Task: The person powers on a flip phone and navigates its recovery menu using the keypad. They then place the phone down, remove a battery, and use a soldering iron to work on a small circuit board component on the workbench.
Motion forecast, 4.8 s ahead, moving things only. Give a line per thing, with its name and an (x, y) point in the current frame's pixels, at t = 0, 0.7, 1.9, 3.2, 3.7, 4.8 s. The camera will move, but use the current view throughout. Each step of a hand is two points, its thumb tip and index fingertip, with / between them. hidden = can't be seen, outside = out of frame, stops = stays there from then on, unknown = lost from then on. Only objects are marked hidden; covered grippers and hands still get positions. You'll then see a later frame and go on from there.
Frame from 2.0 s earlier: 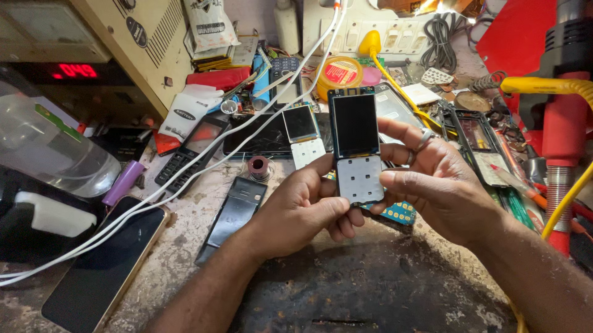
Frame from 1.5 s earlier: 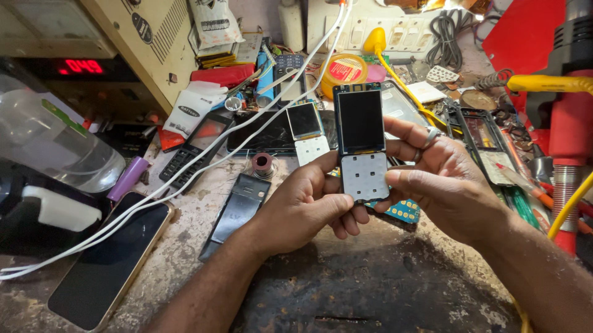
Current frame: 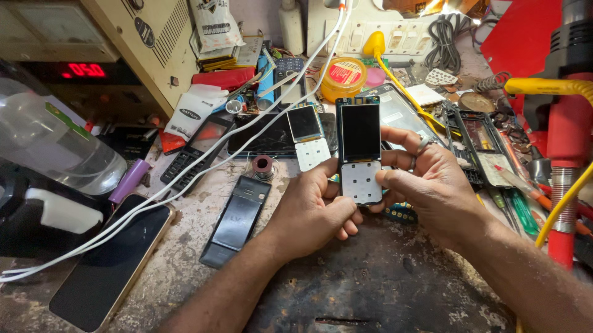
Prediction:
right hand: (379, 175)/(368, 138) (376, 174)/(366, 134) (376, 173)/(368, 133) (381, 162)/(365, 132) (378, 161)/(363, 132) (376, 163)/(363, 133)

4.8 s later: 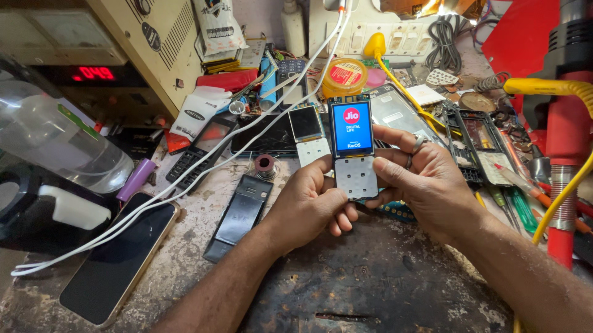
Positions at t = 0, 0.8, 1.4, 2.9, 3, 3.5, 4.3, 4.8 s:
caseless keypad phone with large screen: (353, 148) (353, 148) (353, 148) (363, 147) stops
left hand: (343, 193)/(356, 165) (342, 194)/(355, 168) (342, 192)/(355, 168) (377, 208)/(368, 168) (377, 208)/(368, 169) (377, 208)/(367, 176) stops
right hand: (378, 163)/(365, 134) (377, 163)/(364, 133) (378, 163)/(366, 133) (374, 175)/(371, 133) stops

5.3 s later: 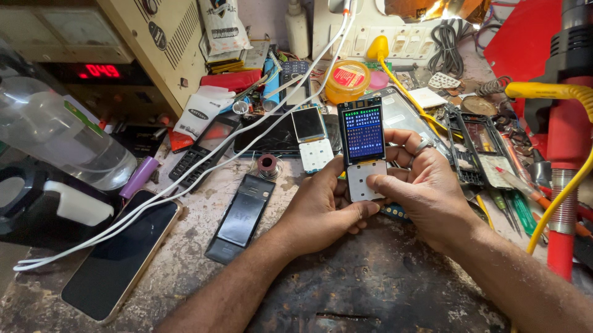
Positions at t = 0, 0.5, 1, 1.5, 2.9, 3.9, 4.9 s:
right hand: (371, 179)/(374, 139) (372, 179)/(375, 138) (373, 179)/(373, 138) (375, 174)/(374, 141) (375, 175)/(375, 140) (387, 171)/(373, 137) (377, 179)/(372, 138)

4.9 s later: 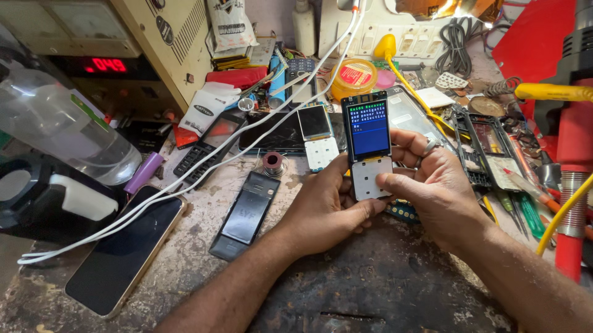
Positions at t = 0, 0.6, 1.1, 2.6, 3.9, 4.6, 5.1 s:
right hand: (381, 179)/(377, 138) (379, 178)/(379, 138) (382, 171)/(381, 138) (390, 172)/(378, 137) (385, 175)/(380, 136) (395, 167)/(381, 135) (392, 168)/(381, 136)

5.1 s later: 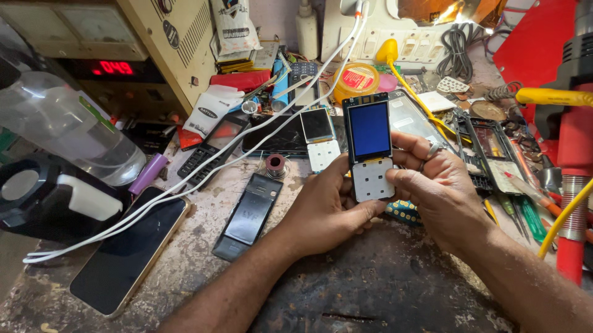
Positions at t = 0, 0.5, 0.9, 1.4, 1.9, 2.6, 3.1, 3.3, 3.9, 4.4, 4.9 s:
left hand: (379, 206)/(372, 170) (343, 156)/(356, 160) (346, 163)/(357, 148) (347, 163)/(358, 145) (348, 164)/(358, 145) (345, 157)/(361, 147) stops
right hand: (393, 171)/(382, 139) (390, 167)/(379, 136) (389, 167)/(377, 134) (389, 168)/(376, 134) (395, 158)/(378, 134) (394, 159)/(374, 140) (401, 152)/(374, 146) stops

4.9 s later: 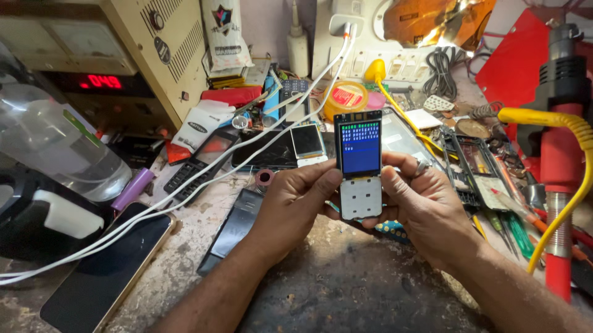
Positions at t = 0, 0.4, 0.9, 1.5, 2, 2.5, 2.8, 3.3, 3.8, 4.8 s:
caseless keypad phone with large screen: (359, 166) (358, 165) (356, 163) (354, 160) (355, 159) (358, 156) (359, 157) (349, 162) (333, 184) (294, 178)
left hand: (337, 173)/(353, 166) (337, 172)/(353, 164) (334, 169)/(352, 168) (331, 167)/(347, 162) (333, 166)/(349, 160) (335, 163)/(351, 157) (338, 164)/(353, 158) (316, 143)/(333, 139) (302, 134)/(326, 135) (269, 128)/(291, 138)
right hand: (389, 171)/(364, 161) (385, 171)/(361, 160) (385, 170)/(363, 158) (383, 167)/(360, 155) (384, 164)/(361, 156) (382, 182)/(366, 150) (380, 180)/(364, 150) (372, 185)/(358, 154) (358, 205)/(341, 173) (376, 182)/(367, 166)

